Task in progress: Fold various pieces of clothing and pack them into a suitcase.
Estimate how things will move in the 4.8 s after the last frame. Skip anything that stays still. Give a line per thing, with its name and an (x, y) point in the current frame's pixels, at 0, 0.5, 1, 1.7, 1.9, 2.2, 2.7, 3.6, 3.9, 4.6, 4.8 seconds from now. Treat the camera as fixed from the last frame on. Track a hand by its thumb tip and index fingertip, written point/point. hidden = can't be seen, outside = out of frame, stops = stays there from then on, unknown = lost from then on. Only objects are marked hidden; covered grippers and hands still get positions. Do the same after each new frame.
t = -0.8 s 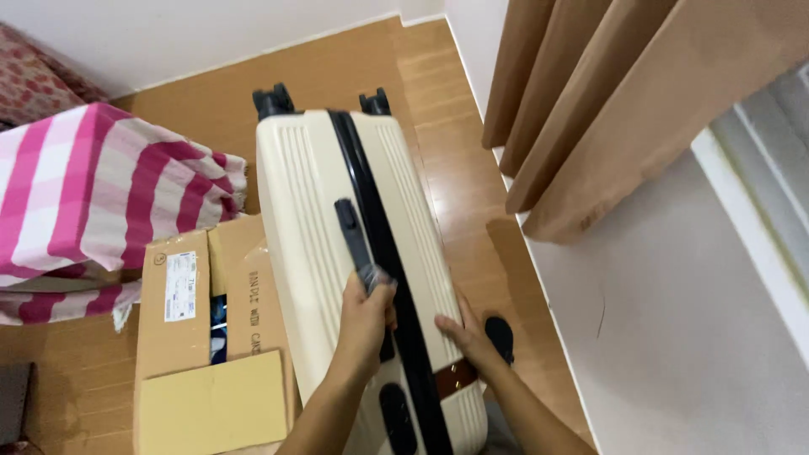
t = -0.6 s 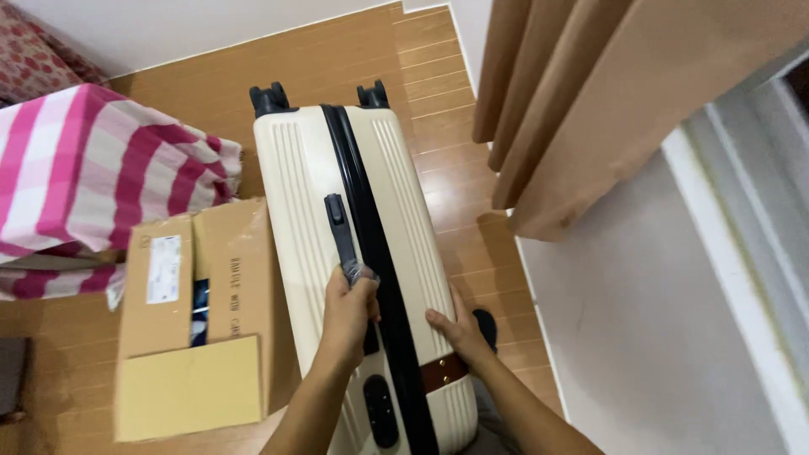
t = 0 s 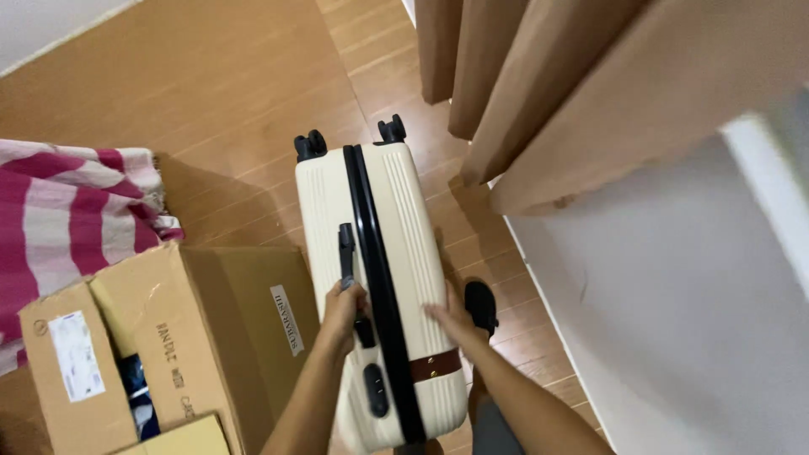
cream hard-shell suitcase: (379, 291) (362, 232) (361, 214) (366, 198) (382, 207) (371, 204) (398, 237) (411, 242) (457, 244) (521, 265) (512, 257)
left hand: (362, 291)/(360, 292) (369, 273)/(369, 272) (378, 249)/(376, 245) (379, 236)/(374, 236) (389, 261)/(371, 243) (427, 335)/(433, 333) (431, 317)/(425, 312) (450, 331)/(443, 334) (492, 358)/(482, 365) (495, 256)/(478, 260) (498, 258)/(482, 260)
right hand: (423, 304)/(447, 276) (388, 309)/(398, 282) (418, 320)/(432, 305) (471, 302)/(466, 306) (470, 321)/(471, 312) (451, 334)/(450, 327) (444, 332)/(439, 313) (453, 328)/(453, 320) (484, 363)/(486, 357) (495, 284)/(497, 271) (490, 284)/(494, 273)

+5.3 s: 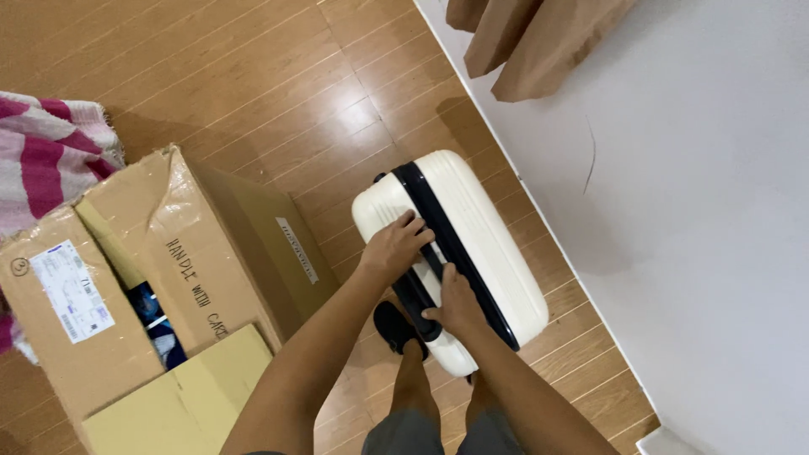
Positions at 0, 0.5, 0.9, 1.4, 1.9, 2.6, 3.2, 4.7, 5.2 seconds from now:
cream hard-shell suitcase: (451, 259) (435, 238) (419, 221) (462, 226) (488, 198) (480, 168) (506, 175) stops
left hand: (420, 264)/(432, 233) (430, 275)/(419, 254) (443, 279)/(430, 263) (491, 302)/(489, 284) (494, 294)/(481, 235) (476, 246)/(475, 192) outside/(284, 443) outside outside
right hand: (424, 316)/(444, 275) (470, 295)/(445, 255) (459, 239)/(439, 232) (486, 255)/(478, 222) (514, 211)/(495, 176) (506, 171)/(488, 132) (457, 365)/(435, 332) outside outside

